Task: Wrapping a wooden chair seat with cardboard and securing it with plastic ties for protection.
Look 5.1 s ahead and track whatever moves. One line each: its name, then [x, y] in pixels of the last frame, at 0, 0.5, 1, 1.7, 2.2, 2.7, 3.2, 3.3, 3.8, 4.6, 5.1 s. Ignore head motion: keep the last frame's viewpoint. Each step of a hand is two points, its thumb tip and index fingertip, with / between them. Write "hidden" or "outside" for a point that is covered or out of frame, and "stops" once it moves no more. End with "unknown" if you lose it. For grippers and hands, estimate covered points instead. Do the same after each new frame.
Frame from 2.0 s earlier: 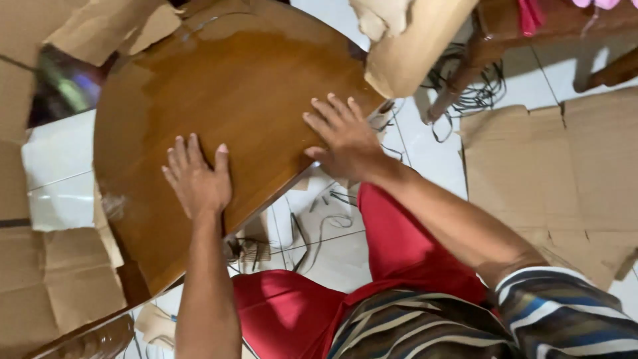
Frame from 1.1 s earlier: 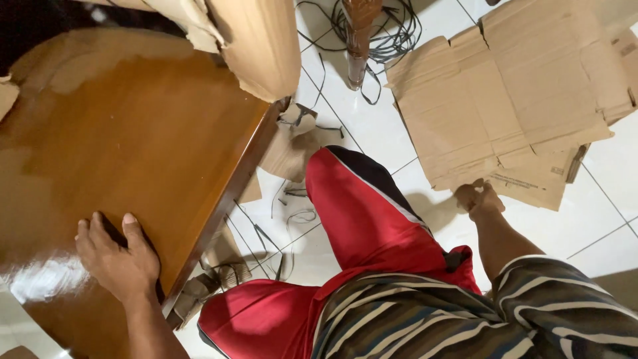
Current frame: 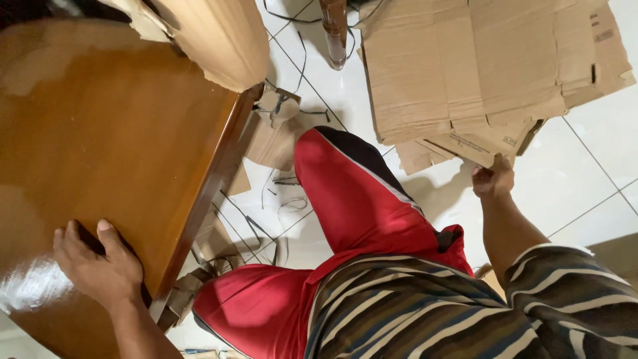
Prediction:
flattened cardboard box with printed flavour list: [480, 143] [472, 109] [343, 165] [69, 284] [114, 264] [107, 296] [137, 294] [115, 313] [83, 312] outside outside
left hand: [100, 223]/[70, 222] [96, 227]/[69, 225] [103, 223]/[68, 223] [142, 346]/[84, 310] [103, 322]/[99, 293] [76, 334]/[96, 330] [61, 351]/[98, 298] [74, 351]/[83, 294] [34, 346]/[74, 328] outside outside
right hand: [500, 154]/[494, 156] [529, 110]/[544, 117] unknown

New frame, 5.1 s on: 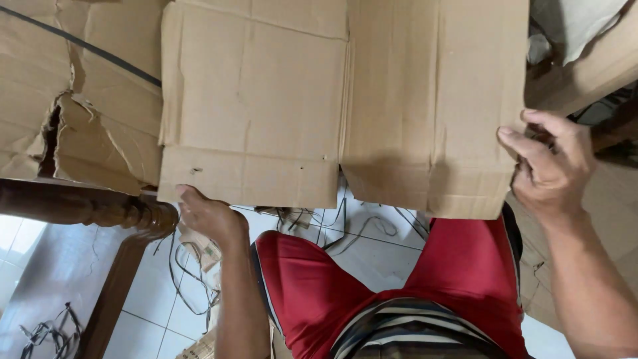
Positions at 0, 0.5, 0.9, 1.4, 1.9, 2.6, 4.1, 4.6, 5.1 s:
flattened cardboard box with printed flavour list: [344, 105] [366, 123] [374, 111] [367, 119] [365, 110] [358, 102] [353, 113] [358, 125] [356, 118]
left hand: [178, 188]/[183, 192] [219, 211]/[225, 207] [256, 208]/[272, 212] [269, 218]/[282, 237] [353, 185]/[336, 138] [334, 187]/[330, 136] [250, 72]/[230, 85] [237, 60]/[234, 91] [238, 57]/[232, 88]
right hand: [509, 131]/[512, 126] [530, 208]/[505, 193] [512, 137]/[511, 165] [505, 154]/[500, 165] [448, 183]/[442, 174] [426, 164]/[431, 103] [409, 22]/outside unknown

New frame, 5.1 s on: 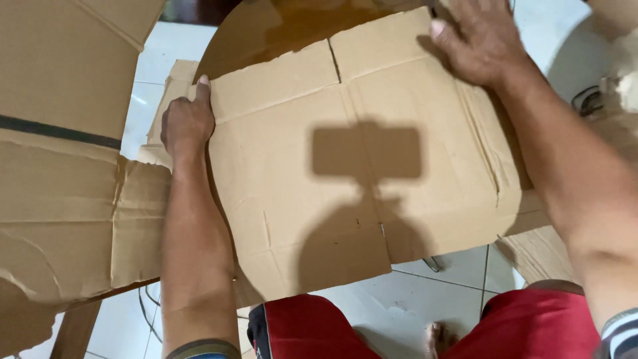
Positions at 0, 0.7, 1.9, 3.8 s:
flattened cardboard box with printed flavour list: [359, 160] [346, 156] [380, 139] [337, 260]
plain creased cardboard sheet with red tape: [543, 254] [543, 254] outside [473, 290]
left hand: [200, 76]/[195, 110] [421, 161]/[394, 116] [451, 173]/[419, 125] [218, 217]/[226, 174]
right hand: [434, 31]/outside [428, 138]/[425, 105] outside outside

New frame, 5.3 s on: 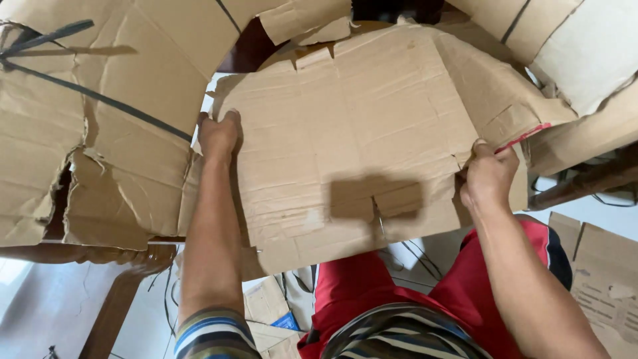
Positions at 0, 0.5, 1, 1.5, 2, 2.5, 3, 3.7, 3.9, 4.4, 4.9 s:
plain creased cardboard sheet with red tape: [364, 130] [368, 122] [363, 122] [355, 121] [361, 117] [363, 125] [351, 127] [354, 128] [355, 129] [357, 127] [356, 121]
left hand: [232, 110]/[208, 115] [230, 124]/[220, 104] [228, 125]/[224, 109] [228, 117]/[230, 107] [263, 92]/[252, 86] [286, 65]/[260, 76] [282, 58]/[269, 57] [285, 43]/[276, 58] [286, 44]/[275, 55] [292, 62]/[277, 58] [353, 83]/[340, 71]
right hand: [477, 145]/[479, 142] [506, 110]/[499, 110] [503, 99]/[502, 101] [428, 101]/[437, 70] [424, 87]/[443, 64] [411, 42]/[436, 45] [378, 25]/[390, 12] [374, 12]/[393, 35] [376, 14]/[395, 1] [392, 73]/[412, 46] [357, 95]/[365, 72]

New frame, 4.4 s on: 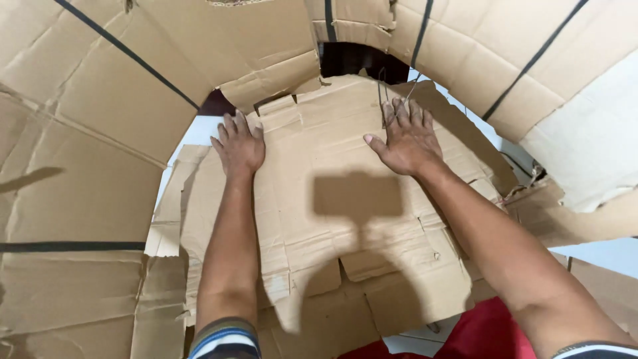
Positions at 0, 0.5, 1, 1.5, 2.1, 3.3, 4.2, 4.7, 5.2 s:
flattened cardboard box with printed flavour list: [364, 311] [364, 311] [364, 311] [364, 311] [364, 311] [344, 284] [403, 272] stops
plain creased cardboard sheet with red tape: [334, 189] [334, 185] [333, 184] [329, 188] [337, 193] [336, 201] [340, 200] [344, 199] [338, 208]
left hand: [258, 124]/[241, 118] [325, 150]/[311, 134] [309, 161]/[284, 145] [290, 253]/[256, 234] [336, 318]/[305, 262] [290, 321]/[265, 275] [259, 245]/[215, 227] [309, 289]/[277, 256] [329, 304]/[297, 261]
right hand: [367, 137]/[384, 105] [331, 162]/[338, 133] [385, 143]/[413, 110] [425, 144]/[455, 125] [399, 209]/[395, 160] [436, 285]/[425, 214] [434, 284]/[422, 214] [432, 284]/[427, 219] [430, 256]/[436, 214]

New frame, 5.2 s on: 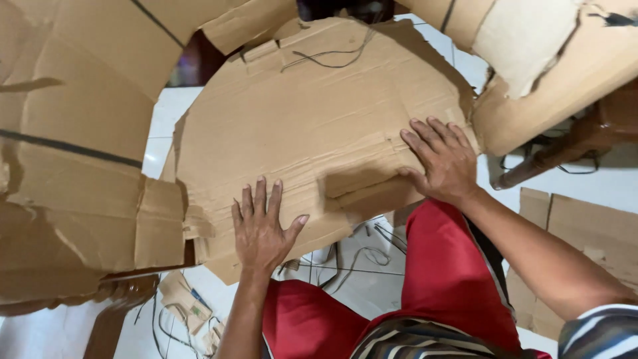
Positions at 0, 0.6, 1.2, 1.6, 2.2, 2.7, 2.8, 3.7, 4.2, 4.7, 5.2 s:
plain creased cardboard sheet with red tape: [314, 135] [314, 135] [319, 132] [325, 125] [317, 130] [324, 121] [324, 122] [317, 128] [315, 121] [310, 130] [318, 131]
long black plastic tie string: [553, 152] [553, 152] [553, 152] [524, 164] [528, 175] [591, 151] [600, 142] [535, 140] [537, 139] [550, 163] [554, 174]
left hand: [309, 220]/[279, 183] [312, 233]/[287, 185] [310, 235]/[284, 185] [307, 238]/[281, 184] [306, 236]/[280, 185] [314, 230]/[286, 182] [314, 232]/[286, 181] [399, 205]/[415, 199] [466, 120]/[464, 103] [461, 128]/[455, 97] [420, 152]/[440, 159]
right hand: [398, 172]/[402, 135] [454, 207]/[450, 190] [509, 203]/[503, 199] [519, 181]/[516, 178] [502, 188]/[503, 188] [531, 211]/[532, 205] [526, 203]/[526, 197] [407, 220]/[402, 209] [459, 195]/[463, 179] [472, 162]/[474, 149] [450, 173]/[459, 147]

